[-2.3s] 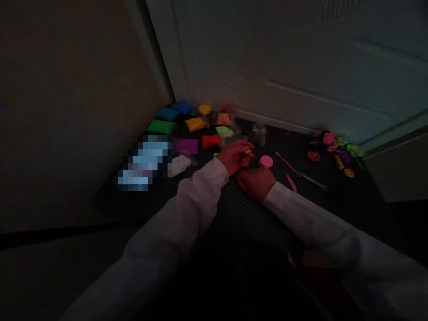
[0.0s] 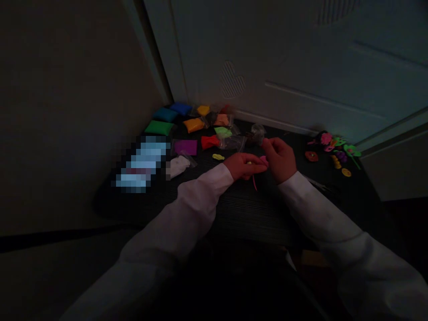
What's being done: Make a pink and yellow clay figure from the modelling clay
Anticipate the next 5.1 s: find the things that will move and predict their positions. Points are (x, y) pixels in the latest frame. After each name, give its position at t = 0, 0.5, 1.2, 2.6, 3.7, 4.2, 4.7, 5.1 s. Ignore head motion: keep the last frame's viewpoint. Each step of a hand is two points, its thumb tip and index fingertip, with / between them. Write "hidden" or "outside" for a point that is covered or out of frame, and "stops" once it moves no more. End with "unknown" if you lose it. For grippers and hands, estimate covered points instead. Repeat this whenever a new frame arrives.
pink clay lump: (263, 160) (245, 164) stops
thin pink clay strand: (255, 184) (254, 181) (255, 183) (256, 182) (257, 191) (253, 189) (250, 193) (252, 188)
left hand: (267, 168)/(265, 167) (247, 153)/(254, 153) (252, 188)/(254, 184) (251, 184)/(250, 183) (250, 162)/(247, 165) (249, 154)/(247, 161) stops
right hand: (264, 139)/(262, 149) (258, 189)/(259, 185) (258, 186)/(254, 186) (259, 185)/(257, 184) (260, 200)/(259, 196) (257, 216)/(251, 190) (256, 218)/(248, 194) (256, 212)/(251, 188)

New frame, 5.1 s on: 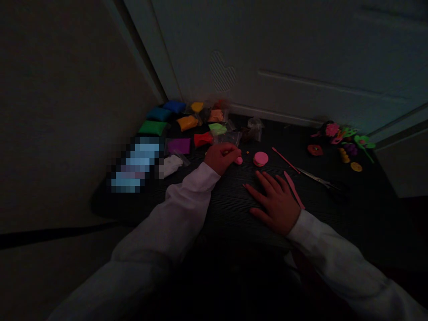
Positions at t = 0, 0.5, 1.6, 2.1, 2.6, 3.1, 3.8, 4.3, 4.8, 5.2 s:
left hand: (241, 151)/(241, 158) (241, 147)/(241, 160) (242, 136)/(242, 153) stops

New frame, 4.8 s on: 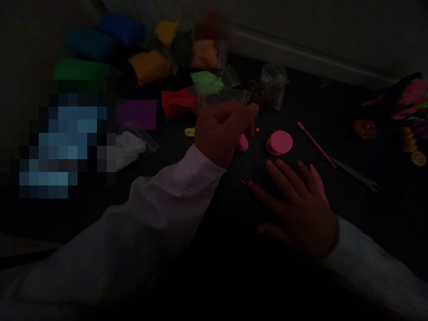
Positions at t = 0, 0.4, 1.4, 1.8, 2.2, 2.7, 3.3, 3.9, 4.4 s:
thin pink clay strand: (245, 183) (243, 185) hidden hidden hidden hidden (248, 178) (257, 190) (246, 181)

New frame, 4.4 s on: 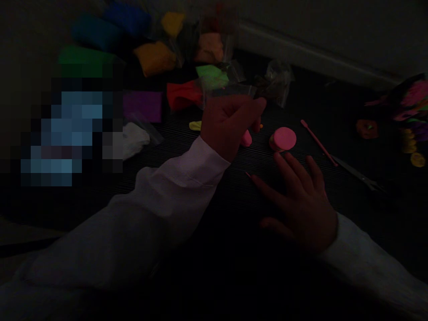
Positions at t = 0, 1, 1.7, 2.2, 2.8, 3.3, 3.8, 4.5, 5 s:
thin pink clay strand: (249, 176) (246, 180) (251, 176) (249, 181) (248, 183) (258, 180) hidden hidden hidden
right hand: (255, 225)/(250, 179) (257, 228)/(251, 183) (260, 224)/(259, 176) (263, 235)/(256, 188) (263, 234)/(255, 187) (268, 228)/(264, 176) (251, 211)/(250, 168) unknown

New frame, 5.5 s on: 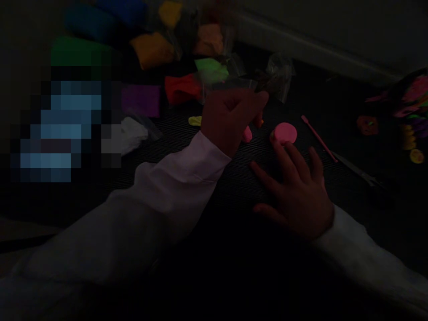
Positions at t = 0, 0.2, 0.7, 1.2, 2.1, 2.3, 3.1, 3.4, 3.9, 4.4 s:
right hand: (251, 212)/(250, 168) (251, 213)/(249, 170) (251, 212)/(248, 170) (254, 204)/(258, 162) unknown

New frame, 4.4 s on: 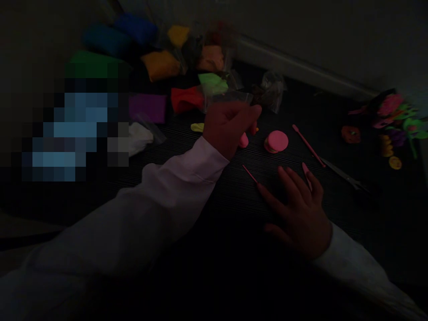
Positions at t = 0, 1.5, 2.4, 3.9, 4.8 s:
small yellow clay ball: hidden hidden (239, 93) (248, 89) (249, 90)
thin pink clay strand: (253, 178) hidden hidden (257, 170) (259, 175)
left hand: (262, 103)/(254, 133) (247, 64)/(236, 92) (240, 64)/(244, 89) (245, 76)/(247, 93) (247, 76)/(250, 94)
right hand: (262, 226)/(259, 187) (248, 196)/(246, 161) (245, 197)/(247, 159) (259, 196)/(260, 161) (285, 169)/(290, 142)

